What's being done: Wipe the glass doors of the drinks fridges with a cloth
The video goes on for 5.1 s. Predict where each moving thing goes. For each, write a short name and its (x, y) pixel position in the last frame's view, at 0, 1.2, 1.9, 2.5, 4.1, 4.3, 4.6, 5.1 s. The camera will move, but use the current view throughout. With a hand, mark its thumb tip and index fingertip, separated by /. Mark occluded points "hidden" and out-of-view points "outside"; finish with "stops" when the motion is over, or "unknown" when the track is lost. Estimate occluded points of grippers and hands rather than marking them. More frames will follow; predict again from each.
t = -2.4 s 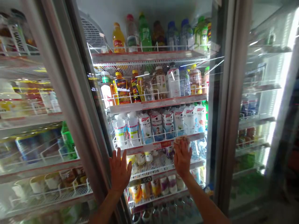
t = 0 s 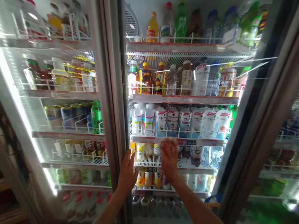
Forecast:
small crumpled beige cloth: (169, 144) (190, 151) (166, 155) (178, 143) (158, 135) (182, 128) (169, 127) (193, 115)
left hand: (134, 165)/(133, 153) (144, 166)/(143, 154) (142, 167)/(142, 154) (140, 163)/(141, 150) (138, 160)/(137, 145) (143, 157)/(142, 143) (177, 139)/(172, 125) (197, 125)/(197, 115)
right hand: (164, 155)/(162, 145) (185, 162)/(185, 150) (166, 167)/(160, 157) (173, 154)/(170, 145) (158, 146)/(154, 138) (173, 135)/(175, 125) (171, 142)/(172, 131) (242, 125)/(246, 114)

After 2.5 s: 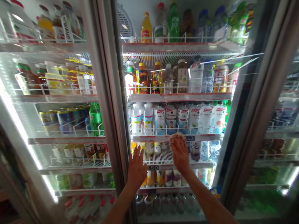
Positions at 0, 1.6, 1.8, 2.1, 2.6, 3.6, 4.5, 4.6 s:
small crumpled beige cloth: (178, 139) (158, 133) (181, 124) (168, 124) (191, 111) (176, 137) (201, 143) (190, 142)
left hand: (142, 162)/(143, 149) (140, 159)/(138, 144) (145, 156)/(143, 142) (177, 136)/(171, 122) (195, 121)/(195, 111) (180, 140)/(179, 131) (204, 151)/(208, 147) (192, 151)/(195, 147)
right hand: (174, 151)/(170, 142) (159, 143)/(155, 136) (173, 132)/(174, 123) (171, 139)/(171, 128) (237, 119)/(239, 108) (237, 120)/(243, 111) (222, 125)/(221, 117) (222, 125)/(222, 117)

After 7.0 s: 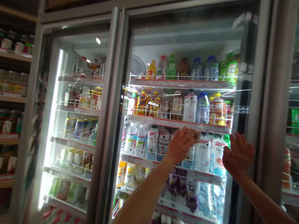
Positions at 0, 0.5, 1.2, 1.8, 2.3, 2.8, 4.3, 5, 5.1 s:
small crumpled beige cloth: (192, 136) (207, 119) (158, 93) (151, 96) (194, 112) (202, 123) (169, 126) (178, 138) (156, 133)
left hand: (189, 143)/(193, 137) (202, 127)/(208, 120) (162, 99)/(162, 91) (155, 101)/(155, 94) (191, 121)/(196, 113) (196, 132)/(203, 124) (171, 134)/(172, 126) (178, 148)/(182, 141) (158, 143)/(160, 135)
right hand: (224, 146)/(231, 134) (224, 130)/(232, 119) (210, 115)/(212, 103) (210, 116)/(209, 106) (212, 117)/(213, 105) (214, 119)/(215, 107) (211, 130)/(213, 118) (213, 135)/(214, 123) (213, 136)/(214, 124)

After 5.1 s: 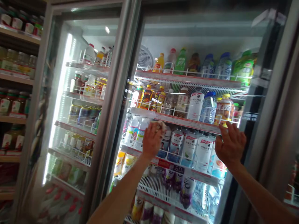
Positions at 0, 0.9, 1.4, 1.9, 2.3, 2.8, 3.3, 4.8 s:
small crumpled beige cloth: (158, 128) (174, 145) (147, 148) (125, 146) (166, 162) (163, 162) (146, 153) (163, 129)
left hand: (160, 137)/(162, 130) (172, 154)/(178, 147) (150, 157)/(152, 148) (131, 152)/(128, 143) (161, 172)/(168, 165) (164, 173)/(169, 164) (149, 163)/(151, 153) (162, 138)/(166, 131)
right hand: (218, 136)/(221, 124) (213, 149)/(217, 137) (216, 152)/(218, 140) stops

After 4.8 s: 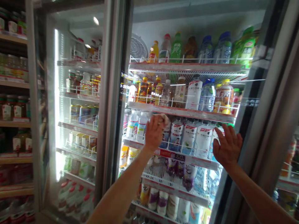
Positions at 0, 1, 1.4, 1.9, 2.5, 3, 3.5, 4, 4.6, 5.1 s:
small crumpled beige cloth: (161, 121) (187, 124) (173, 108) (148, 96) (156, 85) (153, 88) (154, 87) (182, 86) (166, 91) (179, 103)
left hand: (161, 129)/(165, 122) (178, 130)/(186, 124) (173, 116)/(177, 108) (153, 103)/(153, 95) (159, 93)/(160, 85) (156, 95)/(157, 86) (157, 95)/(160, 87) (181, 95)/(187, 87) (168, 99)/(172, 92) (176, 112)/(183, 104)
right hand: (214, 139)/(215, 127) (213, 139)/(215, 128) (213, 138)/(215, 127) (214, 138)/(215, 127) (213, 138)/(215, 127) (213, 138)/(216, 127) (198, 107)/(200, 95) (206, 108)/(211, 94) (204, 109)/(206, 96) (204, 110)/(205, 98)

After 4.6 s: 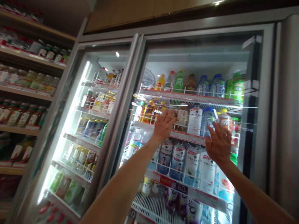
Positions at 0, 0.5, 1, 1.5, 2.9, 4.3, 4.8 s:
small crumpled beige cloth: (170, 116) (181, 127) (176, 129) (151, 128) (165, 153) (120, 161) (159, 185)
left hand: (171, 123)/(175, 117) (179, 136)/(185, 129) (175, 138)/(179, 131) (153, 136)/(154, 128) (162, 163)/(168, 155) (126, 167)/(124, 157) (153, 194)/(161, 190)
right hand: (205, 136)/(207, 124) (206, 137)/(206, 126) (207, 138)/(206, 128) (210, 140)/(210, 130) (204, 155)/(202, 144) (194, 167)/(194, 155) (194, 170)/(193, 157)

